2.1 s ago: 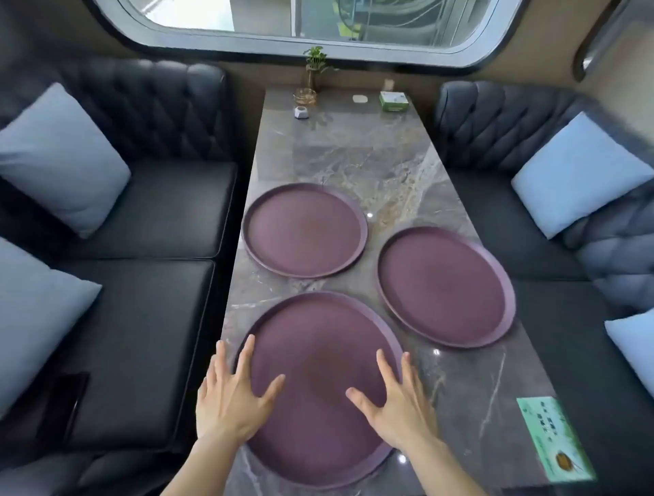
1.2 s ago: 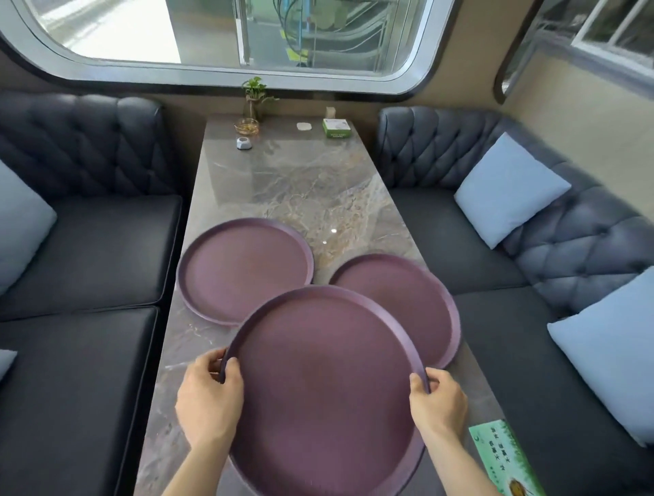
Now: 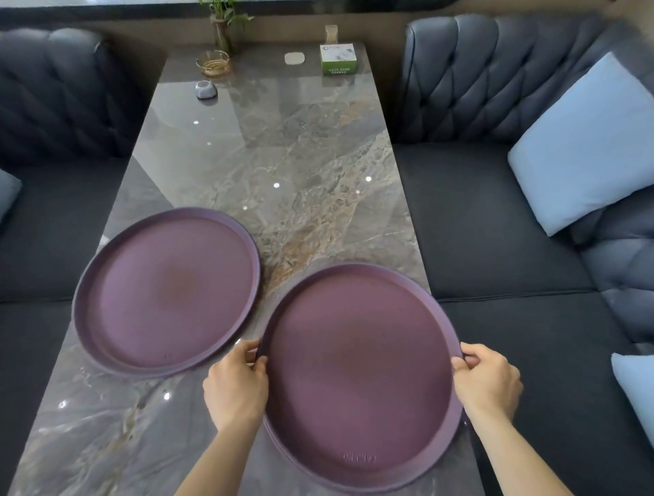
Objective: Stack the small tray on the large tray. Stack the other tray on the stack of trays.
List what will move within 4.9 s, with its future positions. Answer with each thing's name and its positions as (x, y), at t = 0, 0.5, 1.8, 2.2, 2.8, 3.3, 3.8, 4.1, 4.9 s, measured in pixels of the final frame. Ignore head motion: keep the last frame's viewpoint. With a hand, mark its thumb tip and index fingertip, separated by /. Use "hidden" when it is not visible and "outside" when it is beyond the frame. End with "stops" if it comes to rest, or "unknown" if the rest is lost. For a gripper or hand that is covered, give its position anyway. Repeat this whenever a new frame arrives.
round purple tray: (361, 376) (360, 376) (295, 384) (295, 384) (295, 384) (295, 384) hidden hidden hidden
round purple tray: (167, 291) (167, 291) (163, 301) (258, 306) (357, 371) (358, 369) (356, 378) (357, 379) (343, 389)
left hand: (260, 359)/(260, 343) (265, 359)/(255, 347) (71, 340)/(69, 323) (151, 326)/(145, 299) (266, 385)/(260, 358) (258, 357)/(258, 345) (256, 361)/(257, 352) (257, 361)/(256, 353) (251, 357)/(232, 360)
right hand: (460, 360)/(461, 346) (459, 359)/(461, 349) (228, 277)/(263, 269) (354, 303)/(359, 299) (458, 386)/(462, 384) (464, 372)/(467, 361) (464, 383)/(464, 375) (465, 384)/(466, 376) (434, 359)/(449, 364)

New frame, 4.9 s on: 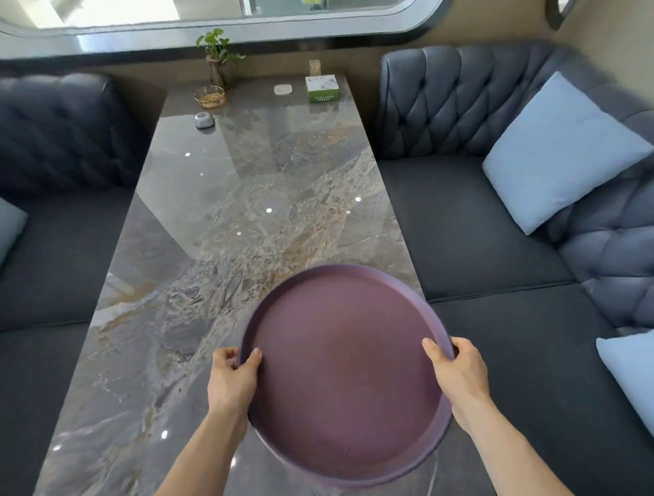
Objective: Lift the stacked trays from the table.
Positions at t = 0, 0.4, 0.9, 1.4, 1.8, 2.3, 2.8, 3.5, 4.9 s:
round purple tray: (346, 373) (285, 325) (101, 345) outside hidden hidden hidden hidden hidden
left hand: (262, 346)/(244, 352) (156, 316)/(140, 315) outside (28, 339)/(44, 260) unknown
right hand: (425, 337)/(440, 343) (392, 266)/(416, 265) (283, 220)/(334, 217) outside unknown

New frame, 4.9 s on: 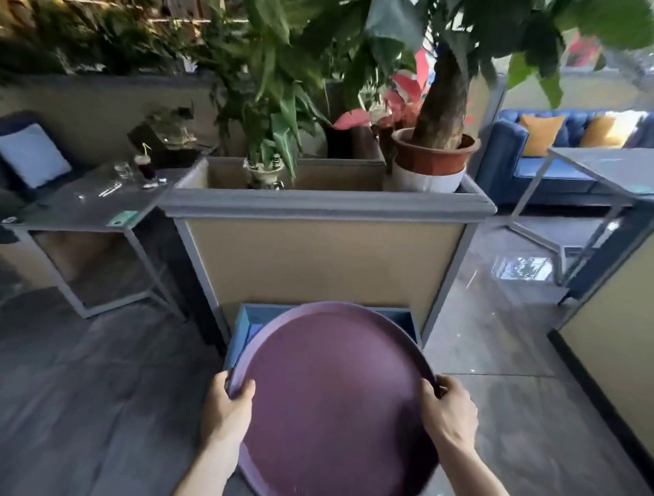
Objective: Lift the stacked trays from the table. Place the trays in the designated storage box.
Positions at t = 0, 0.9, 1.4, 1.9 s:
round purple tray: (333, 407) (335, 384) stops
left hand: (250, 383)/(241, 377) (270, 381)/(269, 379) (270, 380)/(268, 383) (271, 377)/(270, 378)
right hand: (425, 383)/(428, 382) (400, 376)/(401, 376) (403, 379)/(401, 380) (403, 380)/(401, 382)

